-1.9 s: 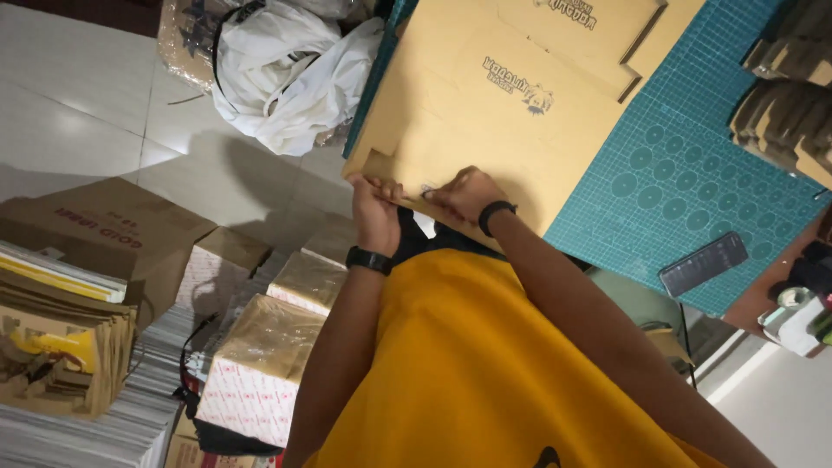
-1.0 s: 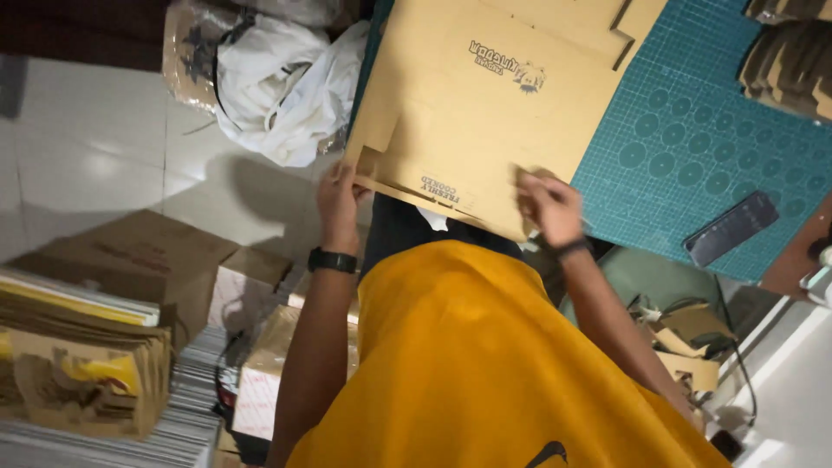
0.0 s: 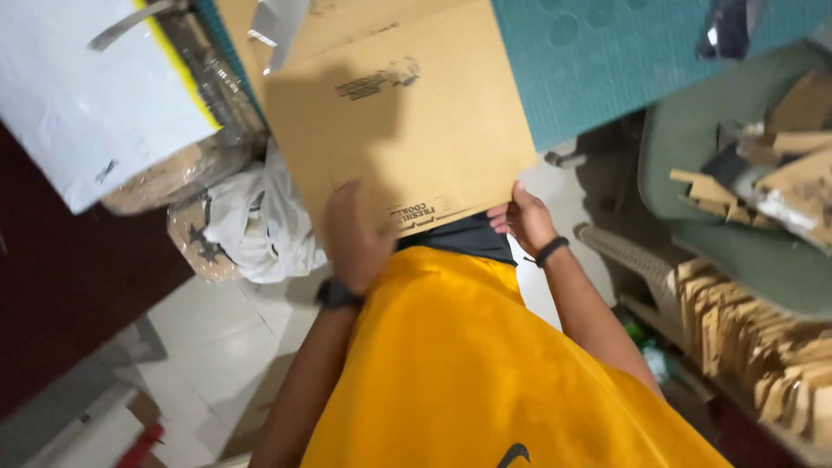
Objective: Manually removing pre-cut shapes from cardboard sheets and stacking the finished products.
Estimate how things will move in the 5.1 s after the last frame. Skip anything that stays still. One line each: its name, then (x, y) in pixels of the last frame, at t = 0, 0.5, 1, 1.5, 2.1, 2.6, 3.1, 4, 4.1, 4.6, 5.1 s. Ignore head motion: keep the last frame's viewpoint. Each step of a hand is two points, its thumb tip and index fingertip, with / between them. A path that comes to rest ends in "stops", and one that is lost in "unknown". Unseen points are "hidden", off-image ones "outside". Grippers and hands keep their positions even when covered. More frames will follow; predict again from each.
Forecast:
printed die-cut brown cardboard sheet: (383, 91) (363, 59) (363, 51) (362, 57) (365, 71) (374, 84) (386, 86) (388, 60) (388, 58) (363, 51) (359, 48)
left hand: (402, 217)/(364, 183) (496, 199)/(498, 121) (507, 195)/(490, 113) (463, 178)/(477, 112) (486, 197)/(456, 107) (486, 185)/(449, 108) (488, 184)/(448, 105) (308, 129)/(269, 122) (312, 126)/(288, 120) (308, 108)/(302, 117) (295, 108)/(301, 124)
right hand: (517, 185)/(497, 200) (518, 182)/(505, 207) (515, 181)/(505, 204) (487, 194)/(496, 207) (498, 151)/(512, 155) (508, 134)/(505, 155) (509, 131)/(511, 163) (509, 144)/(523, 153) (509, 144)/(524, 151) (375, 118)/(387, 126) (316, 118)/(338, 133)

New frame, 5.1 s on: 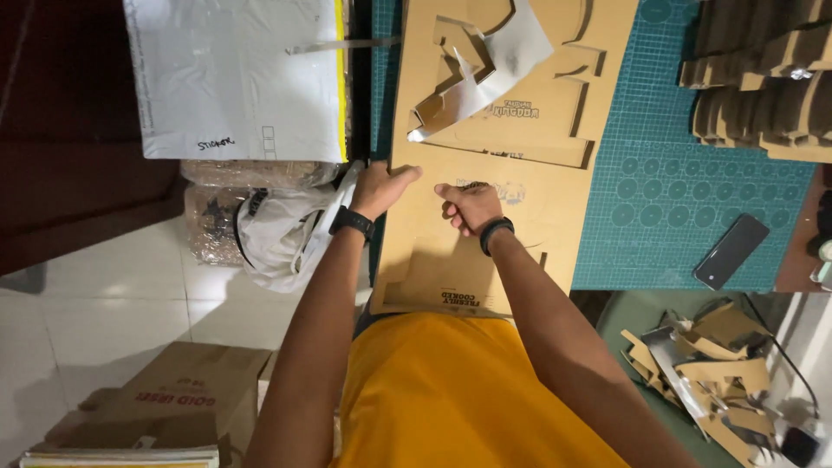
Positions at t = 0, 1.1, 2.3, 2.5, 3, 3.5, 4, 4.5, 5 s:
left hand: (421, 172)/(407, 178) (394, 236)/(381, 209) (397, 218)/(385, 199) (392, 216)/(387, 204) (405, 230)/(393, 211) (429, 236)/(405, 202) (410, 222)/(380, 201) (399, 209)/(390, 204) (410, 219)/(403, 222)
right hand: (436, 190)/(445, 209) (411, 224)/(418, 235) (409, 223)/(418, 234) (409, 222)/(419, 237) (413, 218)/(420, 232) (421, 224)/(425, 228) (412, 219)/(420, 233) stops

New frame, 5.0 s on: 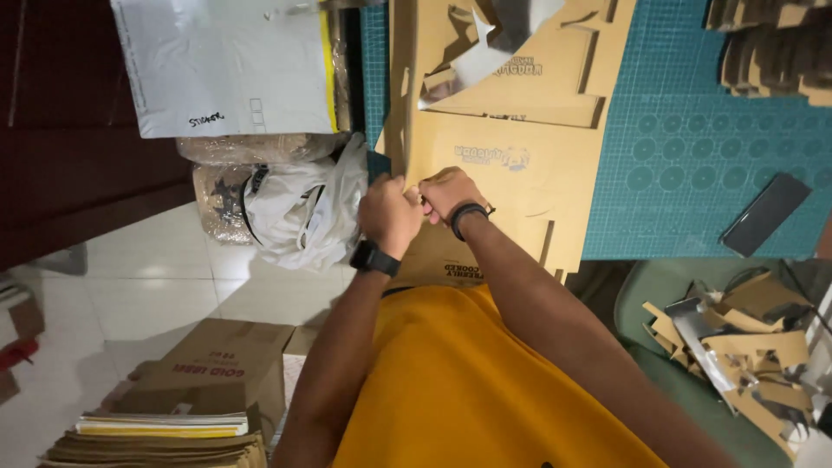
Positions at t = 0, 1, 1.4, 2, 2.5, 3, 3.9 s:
left hand: (410, 192)/(403, 195) (412, 195)/(391, 185) (428, 199)/(408, 189) (449, 199)/(422, 191) (427, 182)/(430, 202) (447, 178)/(432, 206) (411, 158)/(402, 164)
right hand: (415, 191)/(422, 210) (432, 230)/(434, 229) (443, 230)/(441, 225) (445, 234)/(447, 231) (444, 236)/(444, 233) (434, 218)/(442, 221) (465, 172)/(466, 191)

